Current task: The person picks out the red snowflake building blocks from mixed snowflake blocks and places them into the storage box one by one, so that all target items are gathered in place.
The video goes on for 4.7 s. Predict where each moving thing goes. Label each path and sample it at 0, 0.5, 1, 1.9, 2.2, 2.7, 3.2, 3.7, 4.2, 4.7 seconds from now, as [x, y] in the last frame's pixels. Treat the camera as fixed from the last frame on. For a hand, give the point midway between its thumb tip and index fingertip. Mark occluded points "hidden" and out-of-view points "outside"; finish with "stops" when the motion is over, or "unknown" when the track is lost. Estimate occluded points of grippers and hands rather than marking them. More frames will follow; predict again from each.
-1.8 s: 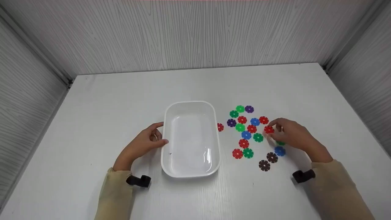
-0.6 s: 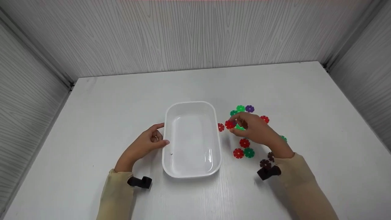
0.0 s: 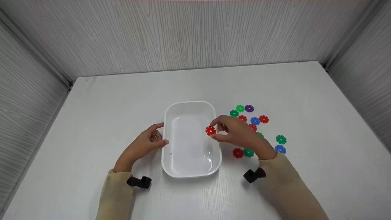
red snowflake block: [210, 131] [196, 143] [191, 156] [192, 163] stops
right hand: [209, 130] [195, 142] [190, 154] [190, 155] [193, 148] [215, 135] [237, 132] [244, 136] [243, 138] [241, 139]

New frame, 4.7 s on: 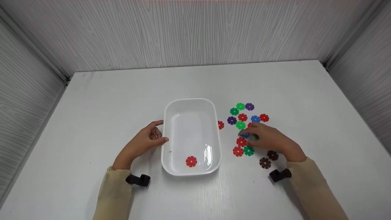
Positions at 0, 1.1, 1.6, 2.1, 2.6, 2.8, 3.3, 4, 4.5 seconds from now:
red snowflake block: [241, 142] [240, 141] [240, 142] [241, 141] [241, 141] [241, 142] [241, 142] [241, 141] [244, 132]

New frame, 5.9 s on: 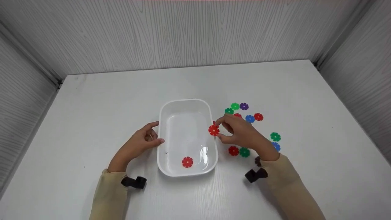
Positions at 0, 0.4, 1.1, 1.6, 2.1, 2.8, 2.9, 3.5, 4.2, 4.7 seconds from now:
red snowflake block: [214, 130] [206, 138] [204, 142] [199, 147] stops
red snowflake block: [233, 151] [233, 151] [233, 151] [233, 151] [233, 151] [233, 151] [233, 151] [233, 149] [234, 145] [237, 138]
right hand: [215, 130] [207, 137] [205, 142] [206, 137] [220, 135] [229, 147] [230, 149] [231, 149] [233, 145] [235, 138]

